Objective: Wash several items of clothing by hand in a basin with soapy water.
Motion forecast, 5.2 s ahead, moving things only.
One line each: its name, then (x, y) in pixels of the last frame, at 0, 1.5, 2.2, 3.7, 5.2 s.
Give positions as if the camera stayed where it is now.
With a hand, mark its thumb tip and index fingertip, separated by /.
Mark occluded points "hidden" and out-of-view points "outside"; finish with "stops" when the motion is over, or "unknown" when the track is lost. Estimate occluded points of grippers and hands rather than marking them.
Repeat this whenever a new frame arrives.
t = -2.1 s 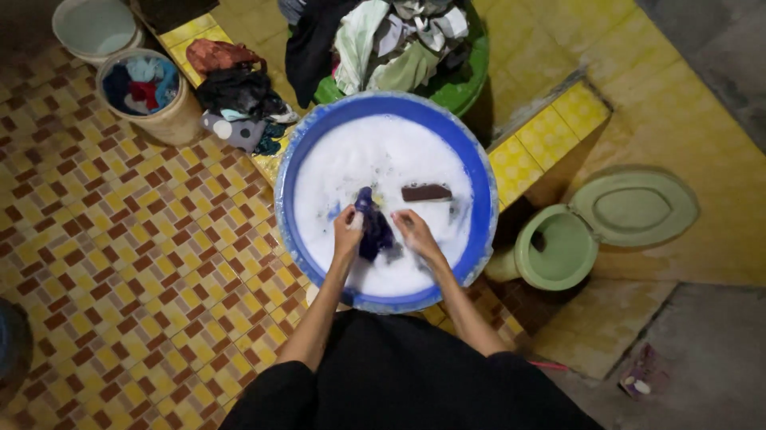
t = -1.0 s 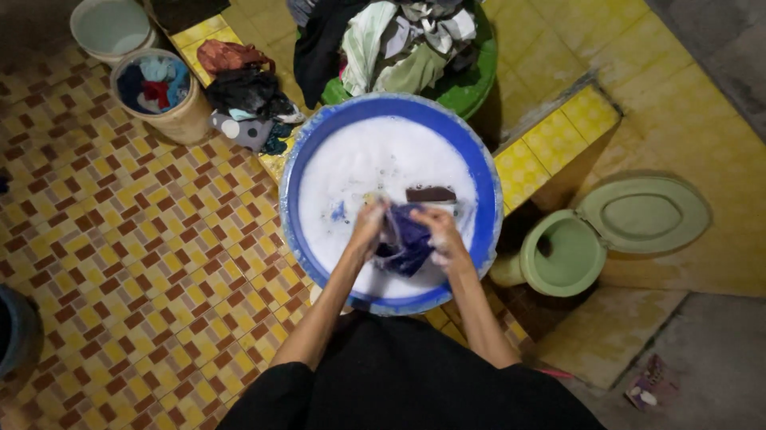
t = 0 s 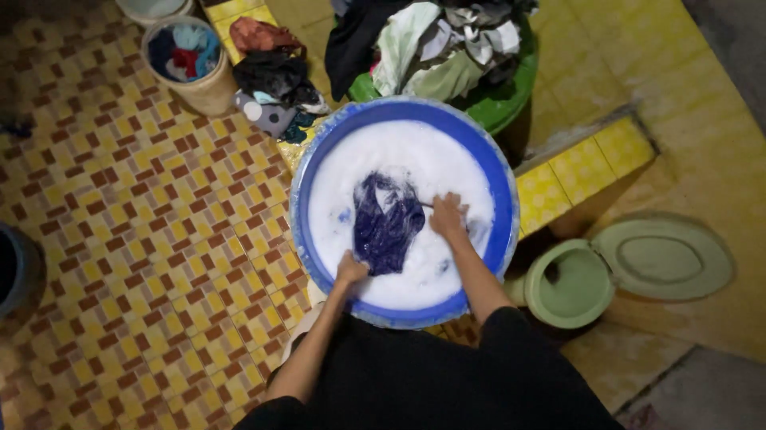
dark purple garment: (387, 227) (386, 235) (379, 242) (363, 240) (388, 200)
brown scrub brush: (440, 207) (378, 209) (394, 250) (356, 233) (427, 190)
left hand: (368, 261)/(355, 255) (356, 247)/(368, 252) (339, 237)/(351, 242) (344, 213)/(344, 227) (382, 190)/(384, 190)
right hand: (431, 218)/(435, 196) (372, 225)/(374, 218) (379, 249)/(389, 247) (374, 233)/(382, 217) (412, 208)/(420, 186)

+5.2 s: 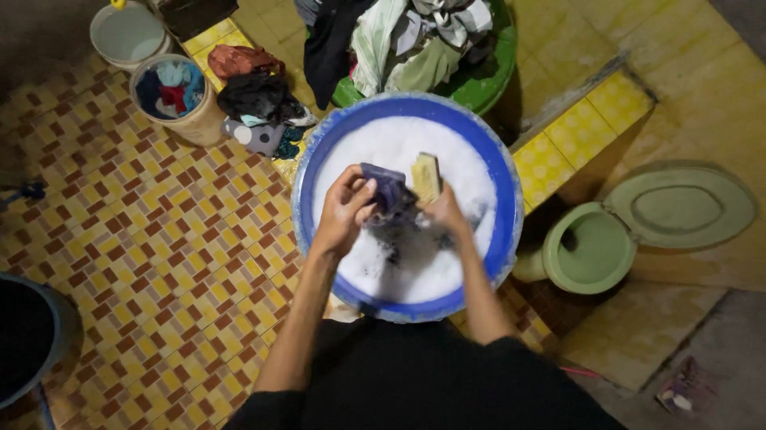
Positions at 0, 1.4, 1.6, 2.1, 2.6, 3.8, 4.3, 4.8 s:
dark purple garment: (388, 193) (346, 233) (360, 222) (386, 227) (395, 230) (382, 231) (392, 217) (383, 234)
brown scrub brush: (426, 178) (357, 217) (385, 210) (419, 211) (433, 230) stops
left hand: (378, 183)/(380, 183) (323, 224)/(340, 219) (318, 215)/(338, 217) (359, 215)/(366, 229) (409, 254)/(389, 206) (378, 223)/(395, 229) (376, 206)/(393, 215) (377, 197)/(386, 205)
right hand: (414, 199)/(419, 175) (363, 214)/(367, 199) (371, 213)/(375, 197) (408, 219)/(423, 195) (390, 218)/(392, 223) (414, 204)/(397, 219) (395, 206)/(405, 210) (375, 243)/(382, 242)

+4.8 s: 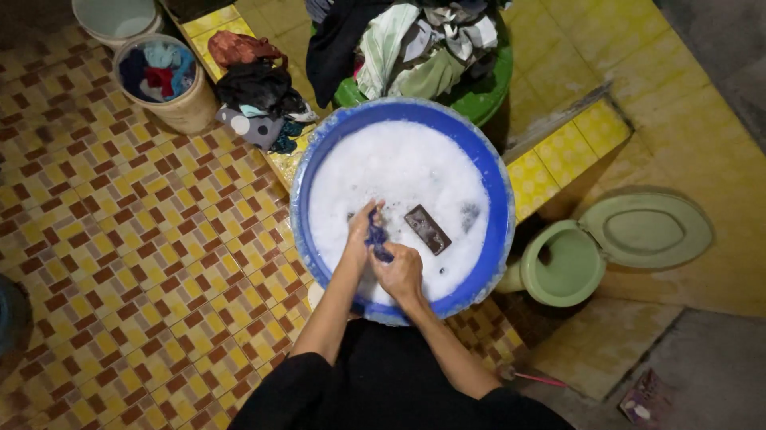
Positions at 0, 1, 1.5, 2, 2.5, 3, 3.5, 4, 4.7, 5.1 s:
dark purple garment: (378, 236) (395, 223) (413, 230) (395, 226) (380, 202) (266, 86) (240, 60) stops
light blue garment: hidden hidden hidden hidden hidden hidden hidden hidden (395, 213) (411, 207)
left hand: (371, 200)/(379, 208) (393, 218)/(396, 198) (433, 224)/(430, 228) (396, 194)/(404, 216) (385, 178)/(381, 198) (260, 94)/(252, 78) (246, 73)/(245, 71) (351, 155)/(352, 148) (372, 237)/(362, 203) (399, 197)/(394, 188)
right hand: (374, 244)/(379, 244) (414, 213)/(397, 216) (406, 260)/(400, 241) (392, 228)/(392, 223) (374, 222)/(382, 211) (279, 86)/(265, 63) (262, 71)/(257, 67) (392, 147)/(417, 142) (398, 203)/(410, 190) (425, 191)/(422, 184)

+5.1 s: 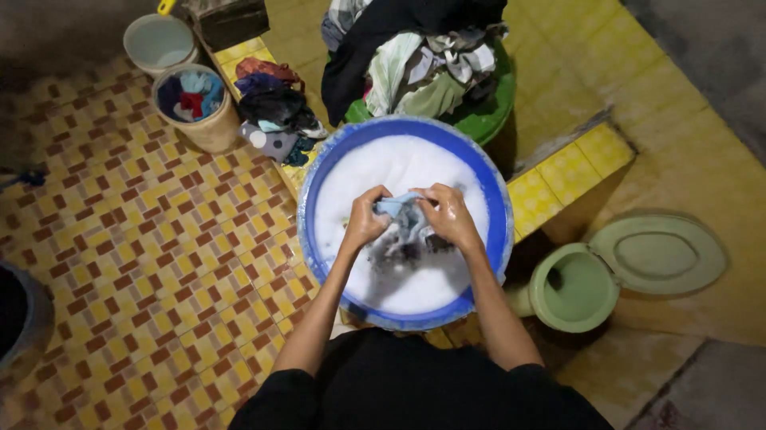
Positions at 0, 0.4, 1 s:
left hand: (392, 208)/(387, 199) (388, 216)/(393, 199) (385, 189)/(373, 183)
right hand: (415, 201)/(413, 195) (419, 195)/(411, 184) (431, 203)/(438, 201)

